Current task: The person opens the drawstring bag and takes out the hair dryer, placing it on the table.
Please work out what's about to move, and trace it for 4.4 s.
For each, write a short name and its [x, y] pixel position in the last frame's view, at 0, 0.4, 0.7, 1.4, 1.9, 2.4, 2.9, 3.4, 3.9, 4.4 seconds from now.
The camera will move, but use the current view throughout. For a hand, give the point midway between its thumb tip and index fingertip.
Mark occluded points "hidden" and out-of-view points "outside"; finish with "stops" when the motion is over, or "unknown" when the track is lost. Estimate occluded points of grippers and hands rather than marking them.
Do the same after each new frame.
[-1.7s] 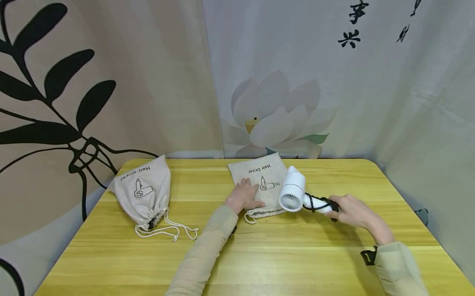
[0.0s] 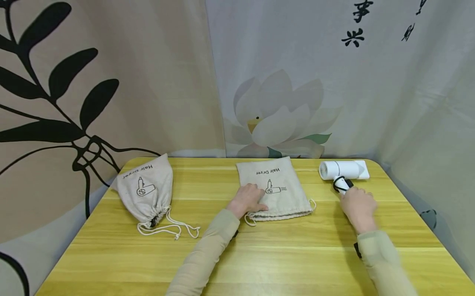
beige drawstring bag: [273, 189] [273, 189] [273, 189] [274, 189] [276, 189] [285, 189] [291, 190] [294, 190] [294, 190] hidden
beige drawstring bag: [145, 191] [145, 191] [145, 191] [146, 189] [147, 189] [150, 188] [164, 185] [186, 182] [202, 181] [214, 181]
left hand: [260, 203] [257, 195] [230, 179] [162, 182] [158, 186] [163, 188] [176, 186] [198, 186] [213, 186] [224, 188]
right hand: [342, 195] [297, 189] [272, 197] [267, 205] [269, 206] [278, 205] [284, 206] stops

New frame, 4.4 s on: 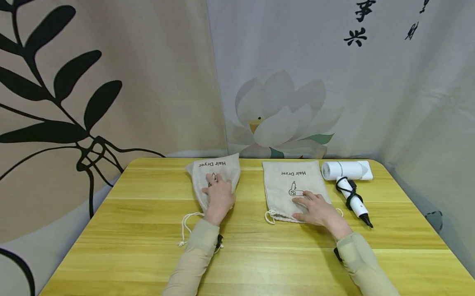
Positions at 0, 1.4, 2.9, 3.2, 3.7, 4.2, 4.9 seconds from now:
beige drawstring bag: [216, 181] [243, 181] stops
left hand: [226, 188] [241, 191] [234, 203] [235, 202] [234, 200] [235, 194] [229, 200]

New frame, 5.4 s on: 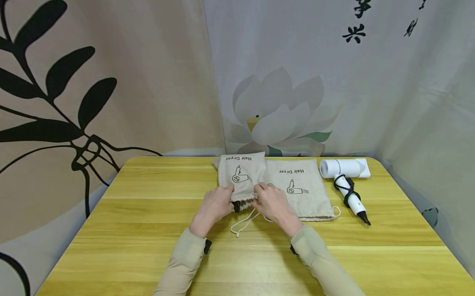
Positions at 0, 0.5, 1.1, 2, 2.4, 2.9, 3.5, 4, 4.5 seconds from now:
left hand: [226, 199] [226, 198] [225, 198] [224, 200] [223, 199] [222, 199] [220, 200] stops
right hand: [252, 198] [256, 196] [257, 198] [260, 198] [262, 197] [263, 196] [269, 195] stops

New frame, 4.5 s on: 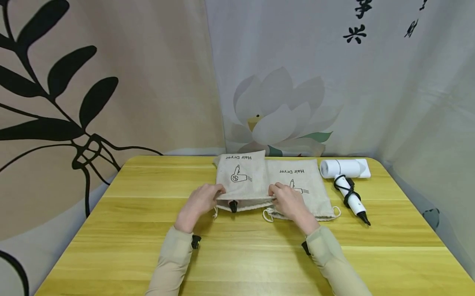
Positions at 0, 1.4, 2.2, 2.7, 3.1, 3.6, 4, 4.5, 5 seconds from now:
beige drawstring bag: [243, 179] [242, 179] [242, 180] [241, 181] [239, 182] [239, 182] [239, 183] [237, 189] [236, 191]
pink hair dryer with black cord: [233, 206] [233, 206] hidden hidden hidden hidden hidden hidden [205, 210]
left hand: [216, 199] [221, 198] [233, 196] [227, 194] [220, 194] [220, 195] [219, 194] [213, 193] [211, 197]
right hand: [269, 198] [238, 199] [237, 178] [230, 177] [228, 180] [251, 179] [262, 177] [272, 173] [271, 179]

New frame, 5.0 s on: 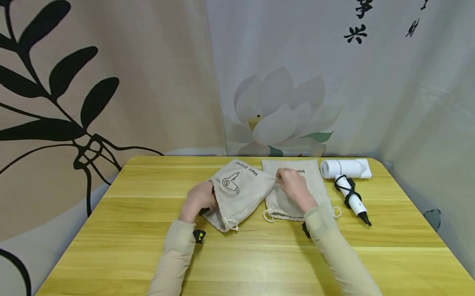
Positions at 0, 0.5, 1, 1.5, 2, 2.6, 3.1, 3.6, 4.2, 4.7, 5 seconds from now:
pink hair dryer with black cord: [206, 210] [210, 197] [208, 198] [206, 198] [208, 192] [206, 192] [205, 193] [202, 195] stops
left hand: [212, 198] [210, 199] [204, 201] [202, 201] [204, 193] [206, 194] [205, 194] [200, 197] stops
right hand: [272, 180] [274, 180] [277, 181] [269, 179] [260, 191] stops

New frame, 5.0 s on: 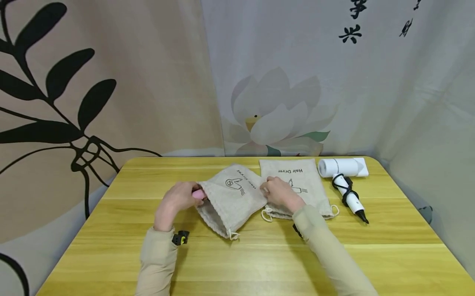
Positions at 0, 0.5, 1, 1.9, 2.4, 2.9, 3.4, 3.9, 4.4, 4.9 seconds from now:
left hand: [198, 197] [197, 192] [197, 194] [189, 200] [187, 201] [188, 204] [191, 204] [196, 204] [191, 203] [185, 204]
right hand: [258, 193] [245, 181] [245, 186] [245, 188] [245, 187] [245, 187] [249, 183] [247, 188] [248, 193] [251, 195]

